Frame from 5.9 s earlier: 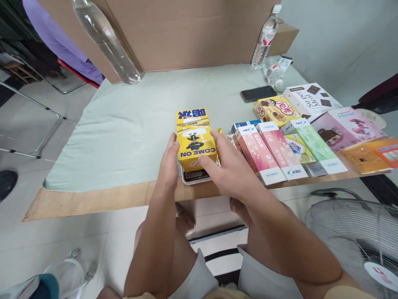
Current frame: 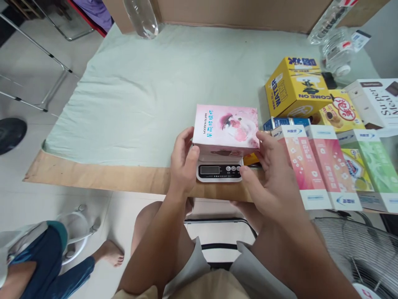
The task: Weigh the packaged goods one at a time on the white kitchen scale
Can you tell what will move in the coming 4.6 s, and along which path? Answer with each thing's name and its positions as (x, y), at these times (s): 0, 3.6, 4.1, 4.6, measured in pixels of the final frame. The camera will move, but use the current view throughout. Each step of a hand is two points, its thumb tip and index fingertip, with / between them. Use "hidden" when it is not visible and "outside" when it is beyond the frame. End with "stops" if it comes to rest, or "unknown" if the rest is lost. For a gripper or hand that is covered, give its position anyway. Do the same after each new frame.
pink illustrated glass-cup box: (226, 130) hidden (34, 169) (34, 169)
orange soap pack: hidden outside hidden (214, 143)
left hand: (196, 145)/(197, 130) outside unknown
right hand: (239, 168)/(251, 133) outside unknown

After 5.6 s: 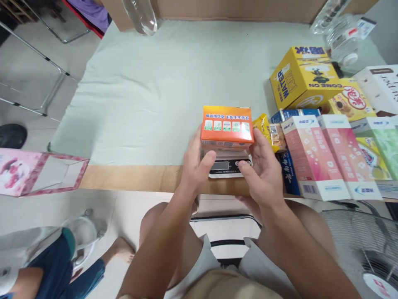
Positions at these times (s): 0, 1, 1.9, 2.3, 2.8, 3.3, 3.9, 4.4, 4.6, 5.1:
orange soap pack: (227, 126) (105, 124) (73, 133) (59, 138) stops
round cream Dove jar: outside outside outside outside outside outside outside outside (278, 120) (231, 126)
right hand: (236, 162)/(253, 126) (94, 159)/(77, 120) unknown

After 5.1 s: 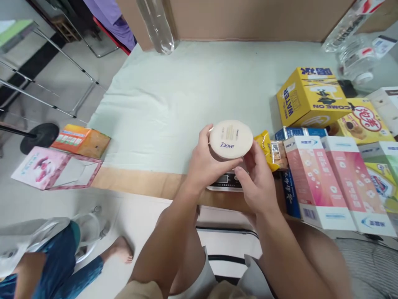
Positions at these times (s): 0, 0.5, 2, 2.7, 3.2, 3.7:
round cream Dove jar: (231, 141) (233, 142) (91, 114) (89, 110) stops
left hand: (241, 161)/(213, 125) (213, 147)/(198, 117) (102, 157)/(113, 139) (147, 143)/(138, 159) (279, 159)/(239, 167) (348, 98)/(345, 67)
right hand: (233, 165)/(247, 135) (236, 167)/(249, 140) (98, 129)/(84, 107) unknown

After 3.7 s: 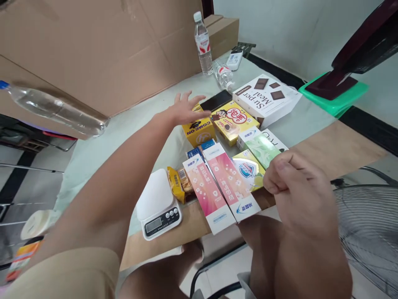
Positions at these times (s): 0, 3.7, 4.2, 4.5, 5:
yellow COME ON water box: (199, 129) (70, 209) (72, 210) (64, 216) (61, 218)
left hand: (210, 121)/(203, 98) (47, 250)/(53, 236) (66, 234)/(71, 228) (58, 240)/(62, 232) (54, 245)/(60, 236)
right hand: (271, 160)/(279, 180) (88, 201)/(62, 185) (86, 193)/(65, 190) (80, 197)/(60, 192) (82, 202)/(64, 192)

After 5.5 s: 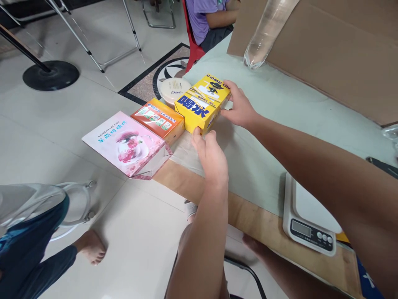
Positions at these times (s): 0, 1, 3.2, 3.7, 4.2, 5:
yellow COME ON water box: (203, 102) (211, 99) stops
white Super Meal box: hidden outside hidden outside (363, 204) (335, 165)
left hand: (209, 131)/(201, 125) (392, 227)/(363, 211) unknown
right hand: (216, 114)/(218, 84) outside unknown

